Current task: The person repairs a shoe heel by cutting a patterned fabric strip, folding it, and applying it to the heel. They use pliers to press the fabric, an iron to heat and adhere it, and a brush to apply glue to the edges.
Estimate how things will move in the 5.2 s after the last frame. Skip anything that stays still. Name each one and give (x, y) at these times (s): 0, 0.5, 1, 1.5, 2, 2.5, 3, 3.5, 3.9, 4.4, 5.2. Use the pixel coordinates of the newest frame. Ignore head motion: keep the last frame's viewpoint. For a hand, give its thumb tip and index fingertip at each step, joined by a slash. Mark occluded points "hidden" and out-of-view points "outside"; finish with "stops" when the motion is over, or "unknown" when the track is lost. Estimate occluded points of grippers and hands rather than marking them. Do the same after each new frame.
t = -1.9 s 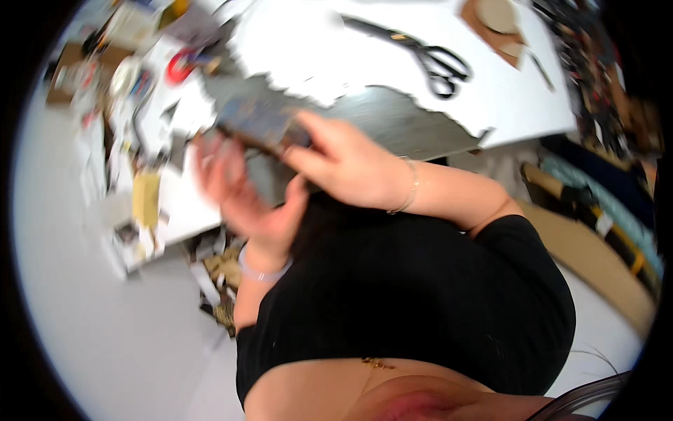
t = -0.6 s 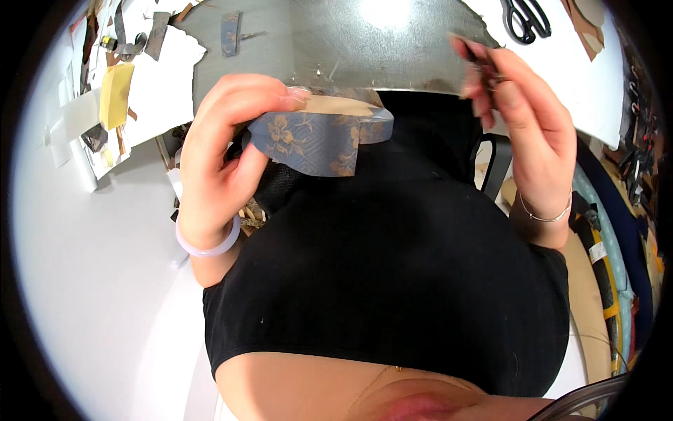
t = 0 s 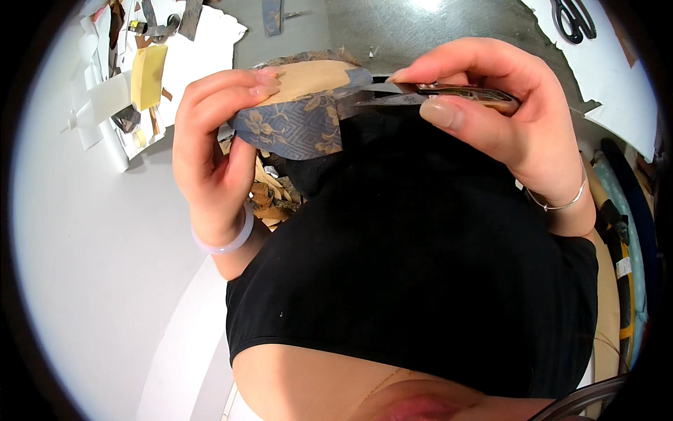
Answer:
heel piece wrapped in blue floral fabric: (298, 107) (306, 102) (314, 102) (317, 106) (320, 104) (324, 103) (323, 91) (324, 91) (324, 88) (327, 90) (330, 95)
small metal thread snips: (426, 96) (435, 87) (442, 89) (445, 91) (448, 91) (458, 90) (474, 70) (443, 99) (438, 95) (430, 98) (426, 103)
left hand: (248, 121)/(258, 90) (254, 115)/(265, 84) (258, 116)/(276, 81) (265, 111)/(278, 82) unknown
right hand: (434, 116)/(408, 81) (426, 108)/(406, 80) (433, 110)/(414, 89) (436, 109)/(419, 92) (443, 110)/(425, 90) (450, 107)/(437, 86) (506, 81)/(465, 73) (455, 79)/(443, 108) (448, 79)/(442, 107) (443, 82)/(440, 107) (442, 87)/(445, 112)

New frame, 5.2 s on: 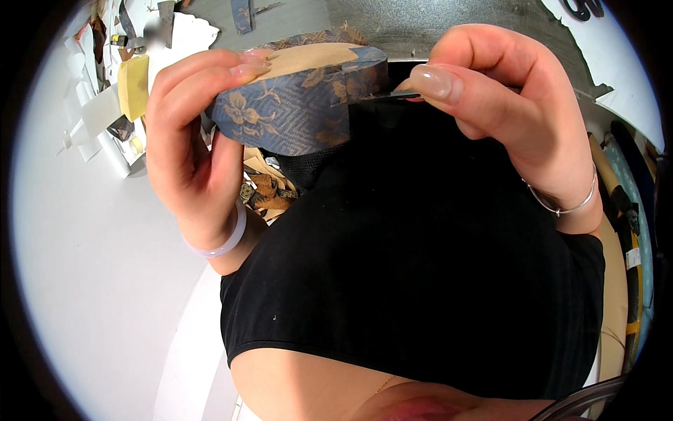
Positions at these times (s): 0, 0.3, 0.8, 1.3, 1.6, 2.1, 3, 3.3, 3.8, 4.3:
heel piece wrapped in blue floral fabric: (298, 95) (297, 94) (296, 89) (290, 49) (318, 37) outside outside outside (338, 4) (329, 1)
left hand: (234, 116)/(241, 68) (235, 115)/(239, 69) (241, 104)/(242, 66) (237, 71)/(246, 31) (247, 60)/(269, 8) (302, 10)/outside outside outside outside outside

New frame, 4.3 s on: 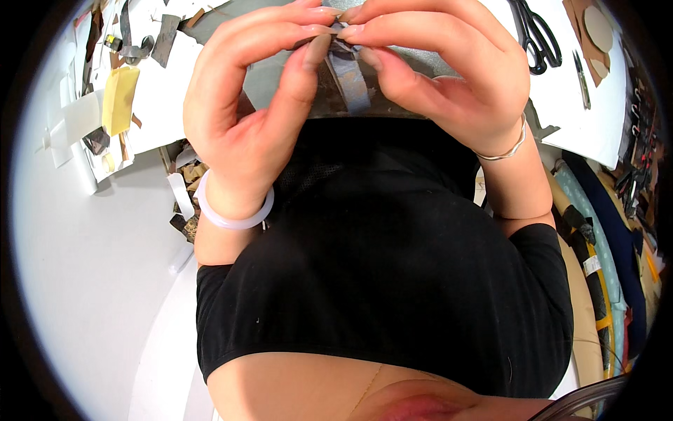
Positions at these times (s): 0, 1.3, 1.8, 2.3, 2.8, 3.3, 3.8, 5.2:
heel piece wrapped in blue floral fabric: (346, 72) (346, 76) (347, 77) (343, 72) (334, 72) (331, 74) (313, 77) (367, 201)
left hand: (302, 40)/(308, 25) (317, 54)/(312, 43) (319, 55)/(312, 43) (320, 65)/(318, 39) (325, 82)/(304, 68) (315, 86)/(306, 74) (321, 121)/(278, 37) (363, 204)/(343, 123)
right hand: (365, 52)/(359, 26) (368, 70)/(356, 26) (370, 72)/(358, 28) (375, 72)/(370, 35) (377, 91)/(363, 60) (371, 100)/(357, 74) (361, 79)/(333, 51) (381, 211)/(374, 190)

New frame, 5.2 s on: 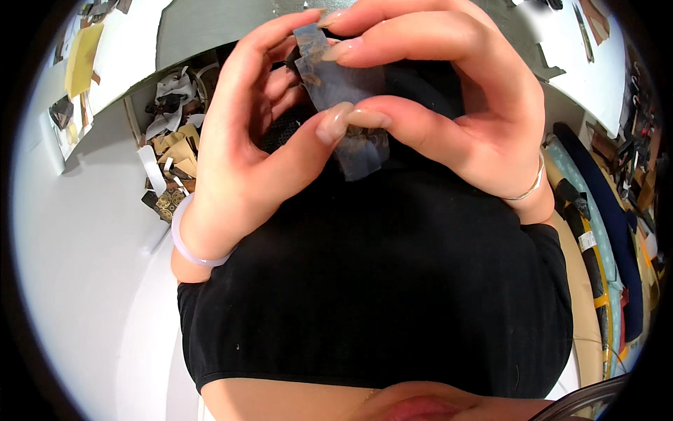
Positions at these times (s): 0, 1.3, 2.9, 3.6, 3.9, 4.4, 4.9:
heel piece wrapped in blue floral fabric: (343, 97) (336, 48) (320, 34) (320, 26) (320, 25) (321, 24) outside
left hand: (337, 108)/(311, 17) (286, 36)/outside (285, 46)/(281, 20) (295, 54)/(284, 15) (291, 49)/(281, 18) (290, 47)/outside (254, 4)/outside
right hand: (365, 108)/(349, 45) (349, 31)/outside (353, 31)/outside (364, 37)/outside (365, 40)/outside (365, 41)/outside (367, 23)/outside

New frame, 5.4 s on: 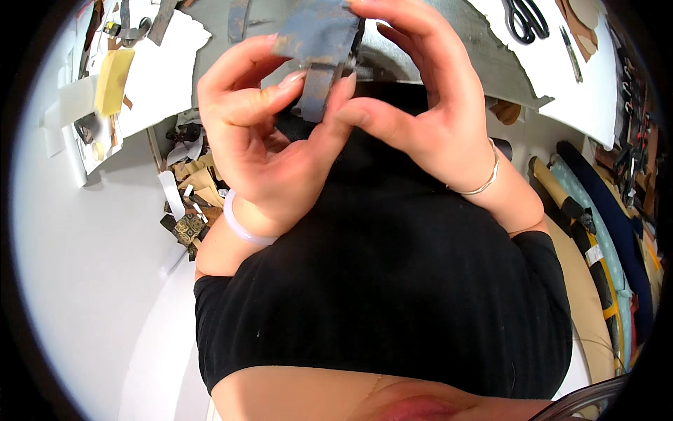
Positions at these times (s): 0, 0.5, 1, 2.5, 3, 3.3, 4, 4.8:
heel piece wrapped in blue floral fabric: (324, 55) (379, 104) (375, 167) (398, 149) (405, 163) (401, 162) stops
left hand: (337, 93)/(292, 78) (376, 188)/(241, 42) (387, 221)/(376, 130) (390, 194)/(394, 123) (364, 188)/(392, 135) (376, 186)/(391, 131) (371, 168)/(391, 142) (373, 159)/(386, 137)
right hand: (346, 124)/(358, 0) (381, 161)/(405, 39) (400, 216)/(387, 109) (431, 167)/(423, 131) (443, 179)/(430, 143) (441, 169)/(434, 143) (439, 161)/(436, 147) (431, 156)/(424, 135)

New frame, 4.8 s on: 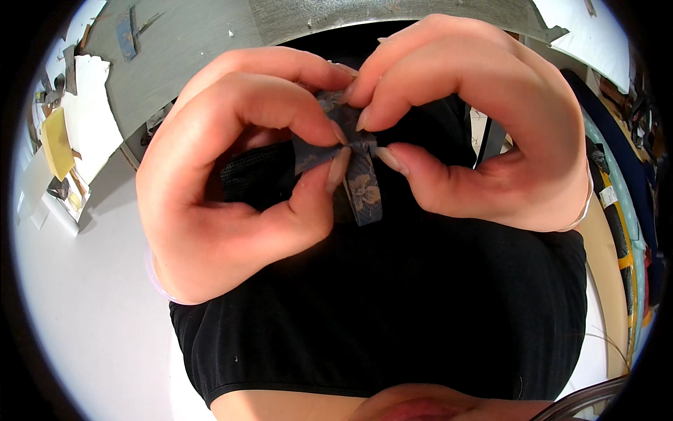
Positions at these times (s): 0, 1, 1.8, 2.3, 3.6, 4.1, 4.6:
heel piece wrapped in blue floral fabric: (347, 156) (346, 162) (343, 161) (344, 162) (345, 169) (342, 162) (342, 158)
left hand: (307, 164)/(312, 136) (311, 176)/(310, 148) (310, 178)/(308, 152) (307, 174)/(308, 151) (312, 199)/(311, 169) (324, 211)/(318, 164) (335, 224)/(320, 169)
right hand: (399, 135)/(375, 118) (396, 143)/(378, 129) (394, 147)/(375, 132) (392, 150)/(374, 139) (390, 169)/(375, 165) (406, 164)/(389, 166) (419, 160)/(396, 172)

